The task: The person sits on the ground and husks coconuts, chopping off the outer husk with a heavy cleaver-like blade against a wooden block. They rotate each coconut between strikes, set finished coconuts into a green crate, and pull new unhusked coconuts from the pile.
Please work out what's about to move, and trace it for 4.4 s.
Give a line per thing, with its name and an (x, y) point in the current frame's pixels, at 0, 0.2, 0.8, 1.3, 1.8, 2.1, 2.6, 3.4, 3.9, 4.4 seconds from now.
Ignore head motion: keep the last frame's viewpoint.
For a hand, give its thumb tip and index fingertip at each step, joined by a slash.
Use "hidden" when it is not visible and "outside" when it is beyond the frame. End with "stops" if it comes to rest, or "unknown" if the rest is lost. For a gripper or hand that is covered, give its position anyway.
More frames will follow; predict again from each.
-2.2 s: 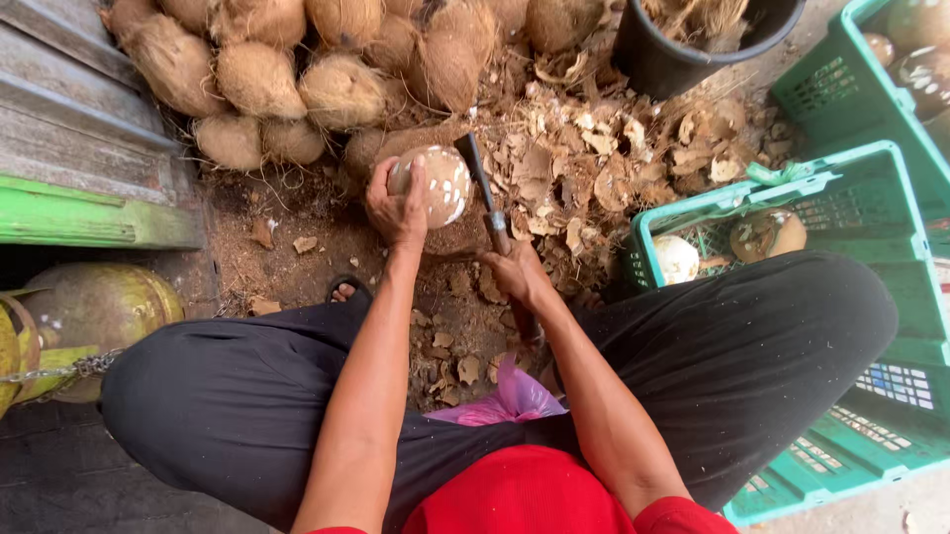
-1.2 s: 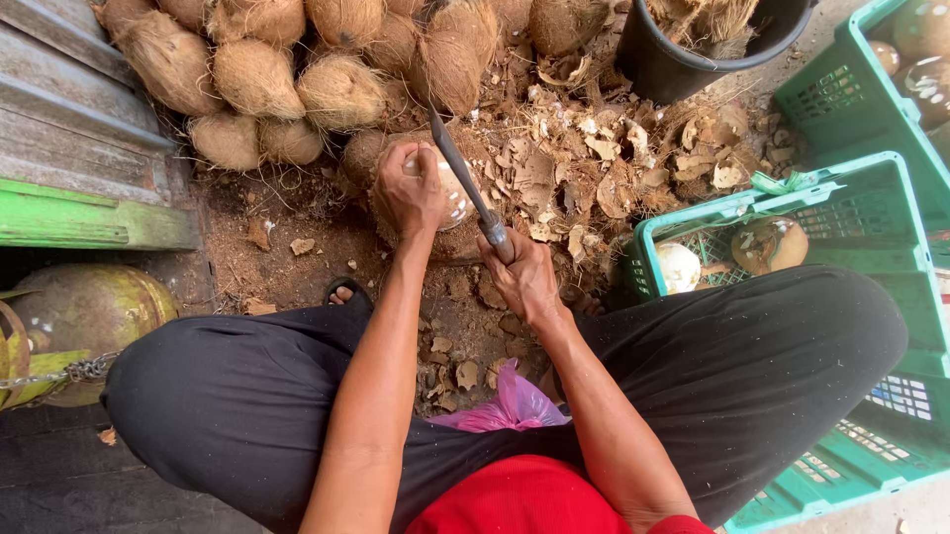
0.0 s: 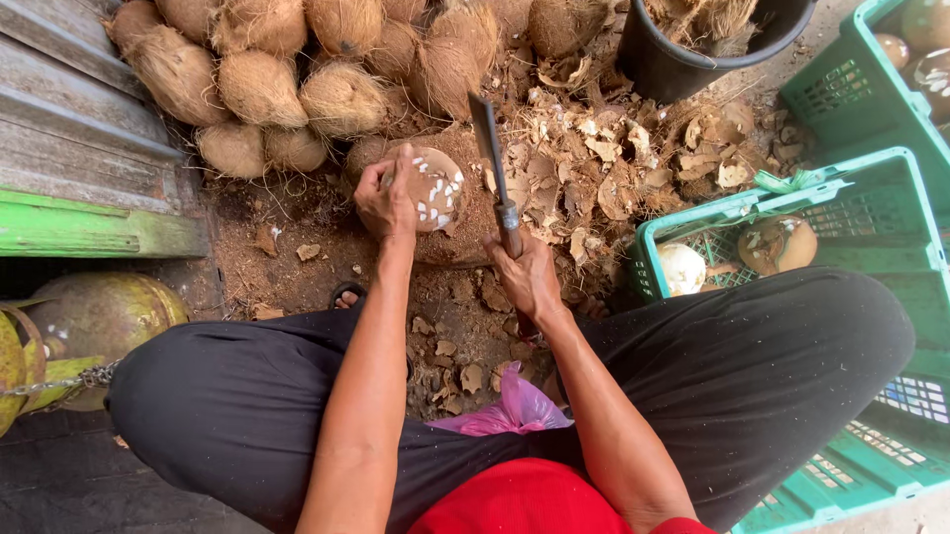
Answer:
cleaver with wooden handle: (505, 208) (492, 220) (500, 217) (496, 216) (482, 221) (497, 203) (508, 203) (492, 207) (482, 225) (478, 222)
left hand: (405, 147)/(399, 166) (444, 158)/(397, 142) (423, 162)/(397, 166) (417, 155)/(406, 154) (415, 156)/(404, 155) (419, 162)/(407, 162) (394, 147)/(401, 154) (382, 156)/(376, 167) (394, 151)/(393, 172) (403, 156)/(390, 169)
right hand: (487, 239)/(512, 264) (480, 248)/(502, 272) (490, 243)/(508, 266) (484, 243)/(491, 262) (482, 256)/(482, 269) (488, 237)/(494, 254) (490, 235)/(501, 249) (481, 239)/(501, 262) (473, 246)/(490, 269) (479, 247)/(485, 267)

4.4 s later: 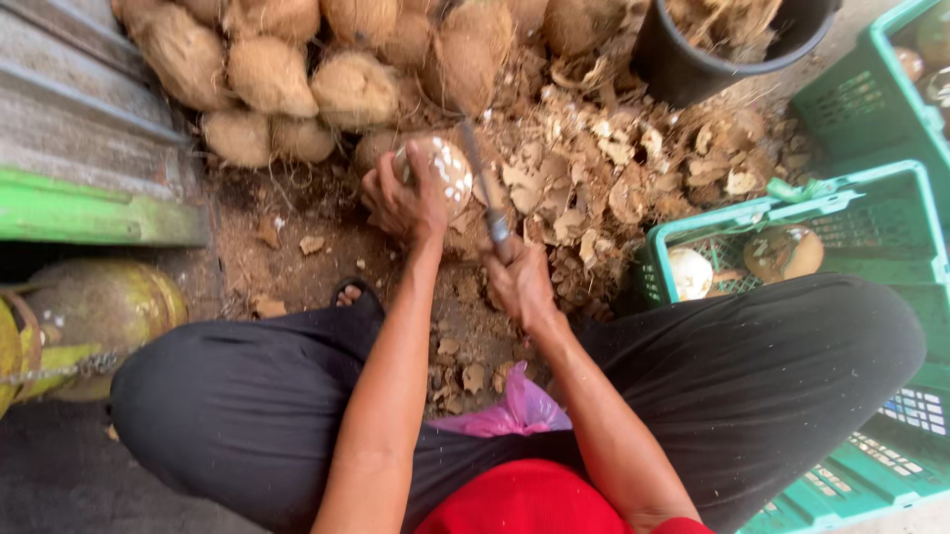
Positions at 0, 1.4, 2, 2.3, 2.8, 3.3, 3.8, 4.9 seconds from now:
cleaver with wooden handle: (494, 220) (535, 203) (512, 214) (512, 216) (513, 196) (476, 206) stops
smooth shelled coconut with white spots: (435, 177) (429, 191) (441, 183) (440, 181) (446, 190) (411, 178) (904, 195) (737, 260)
left hand: (419, 149)/(404, 163) (423, 172)/(403, 148) (420, 141)/(426, 149) (423, 138)/(425, 147) (476, 204)/(415, 161) (424, 175)/(371, 151) (583, 162)/(561, 118) (301, 49)/(233, 19)
right hand: (493, 245)/(498, 266) (514, 230)/(520, 252) (498, 245)/(515, 269) (500, 245)/(508, 265) (517, 227)/(530, 223) (490, 213)/(503, 195) outside/(939, 170) (636, 247)/(671, 200)

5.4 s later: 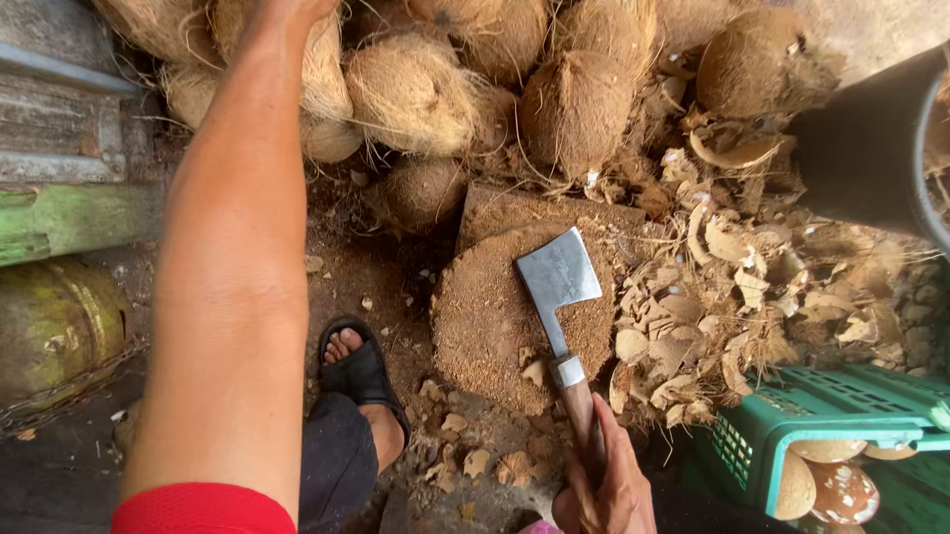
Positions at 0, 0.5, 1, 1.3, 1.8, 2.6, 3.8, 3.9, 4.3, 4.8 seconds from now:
cleaver with wooden handle: (564, 360) (552, 453) outside outside (644, 456) (740, 491) (663, 354) stops
hairy brown coconut: hidden hidden (521, 379) (552, 391) (545, 374) (551, 380) (538, 368) (543, 359) (542, 377) (527, 357)
right hand: (576, 459)/(608, 401) outside/(571, 489) outside outside outside outside (609, 388)/(609, 354) (597, 378)/(594, 384) outside outside

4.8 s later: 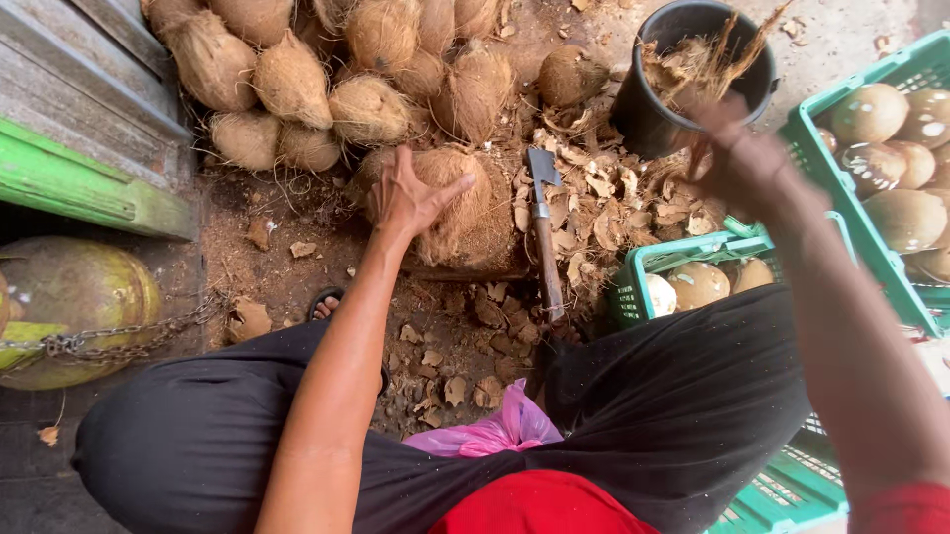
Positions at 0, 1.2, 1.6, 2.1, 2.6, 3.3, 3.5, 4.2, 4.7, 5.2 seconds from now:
cleaver with wooden handle: (542, 209) (584, 168) (641, 170) (525, 220) (515, 222) (655, 149) (517, 224) (515, 227) (517, 225) (497, 238)
left hand: (464, 184)/(415, 160) (442, 165)/(389, 163) (456, 177)/(427, 148) (441, 148)/(421, 158) (439, 152)/(418, 161) (442, 155)/(423, 162) (444, 155)/(419, 158) (445, 138)/(421, 149) (450, 149)/(427, 157) (419, 156)/(409, 157)
right hand: (704, 118)/(688, 124) (551, 227)/(564, 211) (591, 217)/(613, 193) (519, 247)/(521, 261) (518, 239)/(513, 261) (624, 208)/(596, 225) (532, 227)/(520, 256) (529, 229)/(521, 251) (524, 229)/(516, 253) (504, 246)/(501, 271)

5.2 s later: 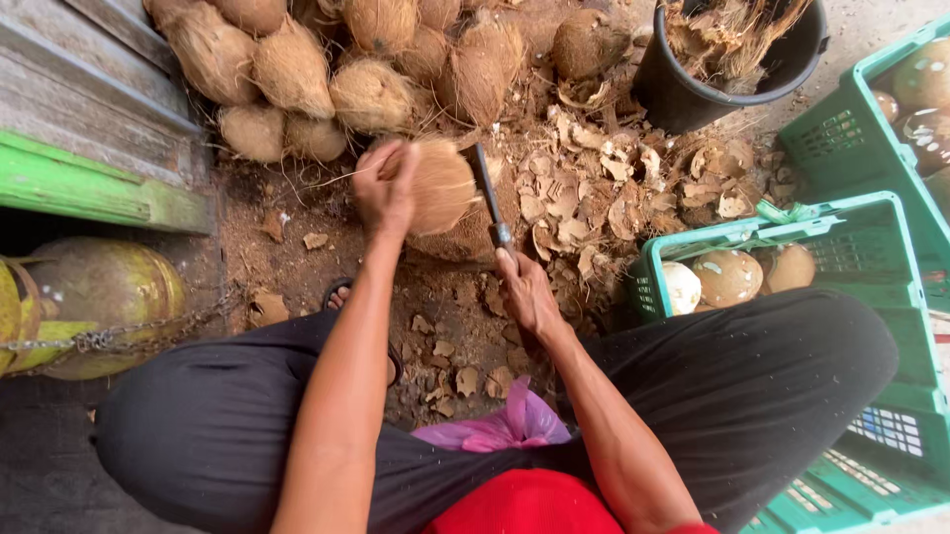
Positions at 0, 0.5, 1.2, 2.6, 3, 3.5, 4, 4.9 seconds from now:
cleaver with wooden handle: (499, 231) (558, 185) (573, 195) (573, 195) (607, 165) (607, 176) (600, 192) (574, 198)
hairy brown coconut: (429, 185) (409, 199) (412, 196) (422, 206) (413, 205) (435, 192) (451, 188) (444, 174)
tuft of coconut husk: hidden (481, 179) (482, 169) (724, 79) stops
left hand: (412, 149)/(404, 149) (405, 163)/(378, 157) (409, 168)/(380, 157) (461, 221)/(394, 165) (432, 193)/(355, 155) (423, 159)/(401, 153) (454, 154)/(432, 147) (426, 130)/(424, 141)
right hand: (502, 243)/(501, 267) (540, 222)/(538, 239) (477, 186)/(455, 170) (543, 244)/(594, 211) (574, 215)/(589, 200) (565, 226)/(574, 225) (563, 233)/(564, 248) (530, 231)/(530, 251)

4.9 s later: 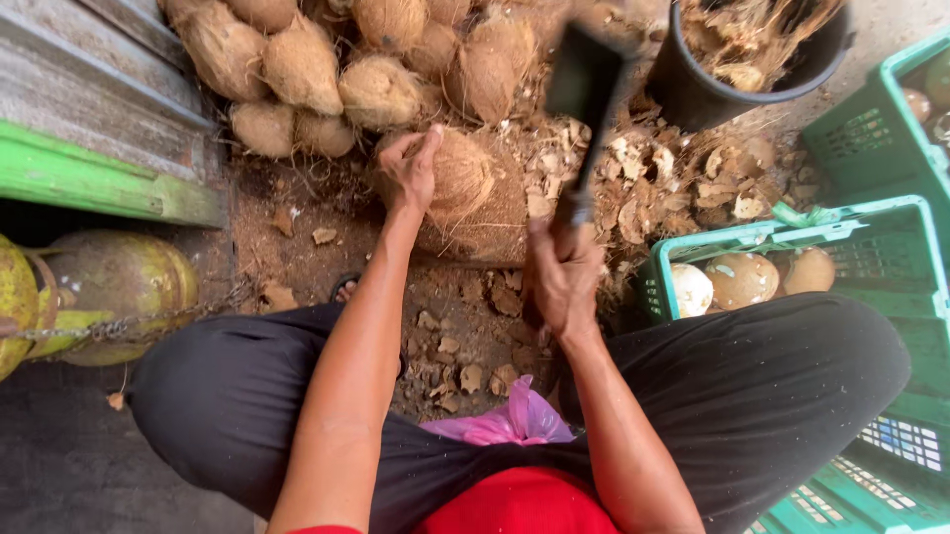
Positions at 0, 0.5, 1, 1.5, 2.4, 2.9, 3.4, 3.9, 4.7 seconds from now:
cleaver with wooden handle: (576, 202) (579, 209) (538, 204) (561, 209) (528, 213) (528, 213) (517, 213) stops
left hand: (430, 130)/(428, 141) (431, 130)/(430, 145) (438, 132)/(434, 151) (431, 128)/(434, 147) (444, 138)/(437, 153) (441, 145)/(413, 146) (430, 123)/(427, 142) (430, 117)/(431, 138) (434, 112)/(435, 137)
right hand: (530, 236)/(531, 255) (532, 230)/(534, 260) (517, 233)/(530, 260) (520, 239)/(526, 265) (507, 237)/(515, 262) (510, 240)/(529, 265) (497, 242)/(516, 266) (497, 244)/(511, 268) (496, 235)/(514, 261)

